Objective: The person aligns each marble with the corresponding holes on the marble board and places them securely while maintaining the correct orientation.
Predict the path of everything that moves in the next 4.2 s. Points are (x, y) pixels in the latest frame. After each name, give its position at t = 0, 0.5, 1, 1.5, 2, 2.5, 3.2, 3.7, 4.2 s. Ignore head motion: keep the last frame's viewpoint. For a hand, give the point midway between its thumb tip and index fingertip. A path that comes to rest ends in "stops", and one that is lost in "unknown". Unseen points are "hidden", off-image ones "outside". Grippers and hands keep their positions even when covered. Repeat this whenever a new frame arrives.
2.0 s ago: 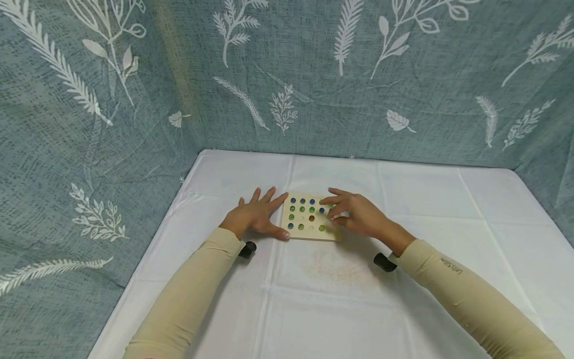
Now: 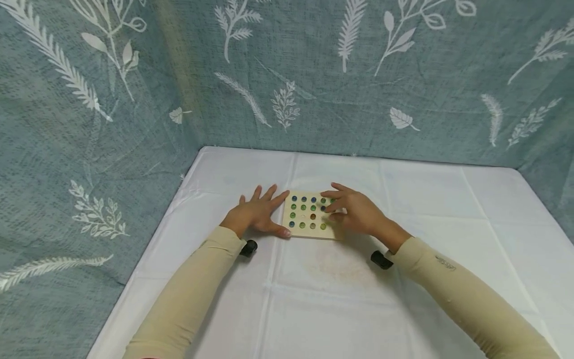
blue glass marble: (359, 208) (359, 208) (359, 207) (361, 209) (359, 212) (355, 217) (345, 224) (337, 229) (333, 229)
right hand: (315, 214) (344, 203) (346, 209) (348, 209) (346, 210) (342, 214) (333, 222) (324, 227) (320, 228)

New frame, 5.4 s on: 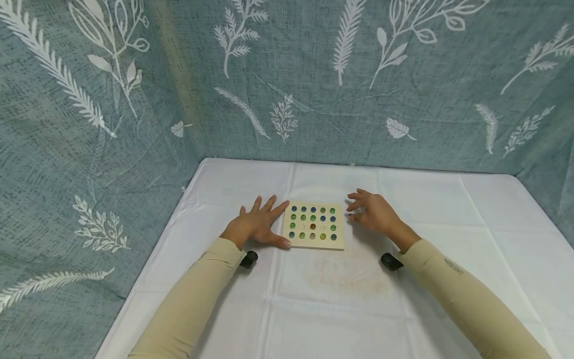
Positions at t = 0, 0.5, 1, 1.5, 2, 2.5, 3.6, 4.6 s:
blue glass marble: (350, 217) (349, 217) (347, 218) (346, 217) (341, 218) (333, 218) (316, 220) (301, 225)
right hand: (336, 214) (336, 217) (334, 217) (333, 215) (328, 214) (321, 213) (303, 216) (289, 224)

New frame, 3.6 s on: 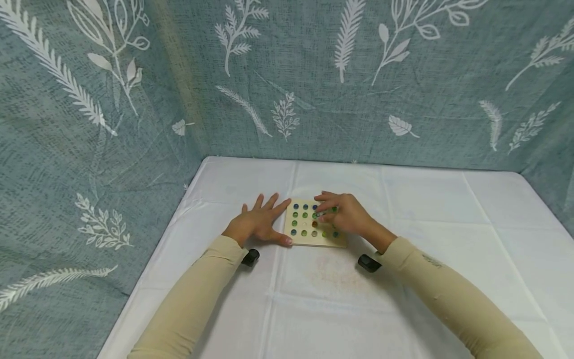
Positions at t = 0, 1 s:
blue glass marble: (317, 218) (303, 223)
right hand: (305, 214) (291, 222)

